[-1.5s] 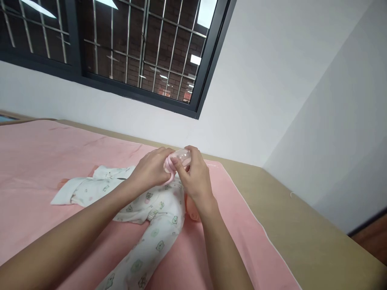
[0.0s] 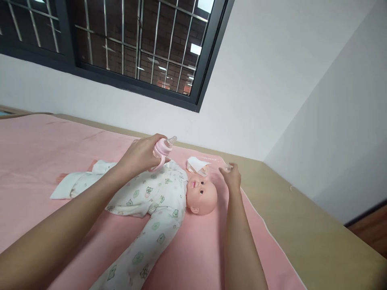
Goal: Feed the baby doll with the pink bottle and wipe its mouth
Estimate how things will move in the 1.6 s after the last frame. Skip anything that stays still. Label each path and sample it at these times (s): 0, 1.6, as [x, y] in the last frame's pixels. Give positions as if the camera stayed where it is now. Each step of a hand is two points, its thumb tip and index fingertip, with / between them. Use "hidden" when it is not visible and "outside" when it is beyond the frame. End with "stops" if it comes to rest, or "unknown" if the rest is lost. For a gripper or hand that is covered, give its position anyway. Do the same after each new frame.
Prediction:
left hand: [165, 157]/[165, 144] [153, 157]/[150, 144]
right hand: [220, 167]/[229, 163] [227, 172]/[222, 174]

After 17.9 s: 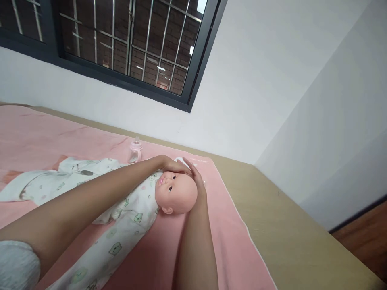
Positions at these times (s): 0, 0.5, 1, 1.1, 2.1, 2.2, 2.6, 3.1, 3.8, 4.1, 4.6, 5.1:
white tissue: [182, 162] [182, 162] [182, 162] [182, 162] [181, 157] [181, 159] [134, 157] [128, 161] [127, 159] [131, 157] [148, 177] [150, 178]
right hand: [189, 162]/[183, 160] [205, 165]/[203, 161] [195, 165]/[194, 166] [195, 165]/[194, 166] [200, 162]/[198, 158] [199, 159]/[198, 156] [177, 157]/[175, 150] [169, 164]/[165, 146] [169, 154]/[172, 137] [172, 154]/[173, 142] [186, 167]/[185, 163] [183, 171]/[182, 169]

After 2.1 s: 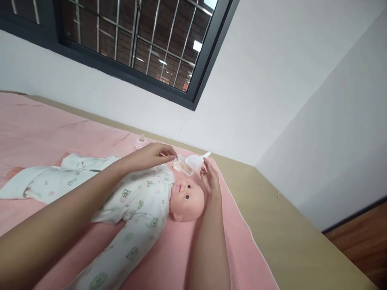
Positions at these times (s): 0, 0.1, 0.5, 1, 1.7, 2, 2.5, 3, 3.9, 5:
white tissue: [196, 161] [197, 163] [176, 173] [163, 175] [169, 175] [166, 170] [168, 184] stops
left hand: [177, 157]/[177, 160] [179, 156]/[180, 155] [180, 158]/[185, 138] [174, 166]/[171, 163] [181, 168]/[182, 165] [179, 160]/[176, 160] [174, 176]/[172, 178] [173, 177]/[170, 181] [166, 180]/[172, 188] [171, 174]/[174, 180]
right hand: [207, 163]/[205, 159] [207, 161]/[205, 157] [190, 160]/[187, 153] [183, 168]/[179, 148] [183, 157]/[184, 138] [184, 156]/[185, 143] [193, 168]/[192, 163] [188, 172]/[187, 169] stops

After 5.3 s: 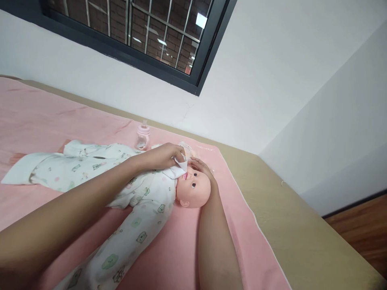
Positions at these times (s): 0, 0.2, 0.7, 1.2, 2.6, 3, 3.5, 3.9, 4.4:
left hand: [175, 163]/[180, 168] [175, 163]/[180, 169] [177, 167]/[180, 174] [176, 168]/[178, 179] [177, 166]/[182, 174] [175, 166]/[181, 176] [177, 160]/[188, 169] [177, 163]/[187, 171] [174, 164]/[184, 175]

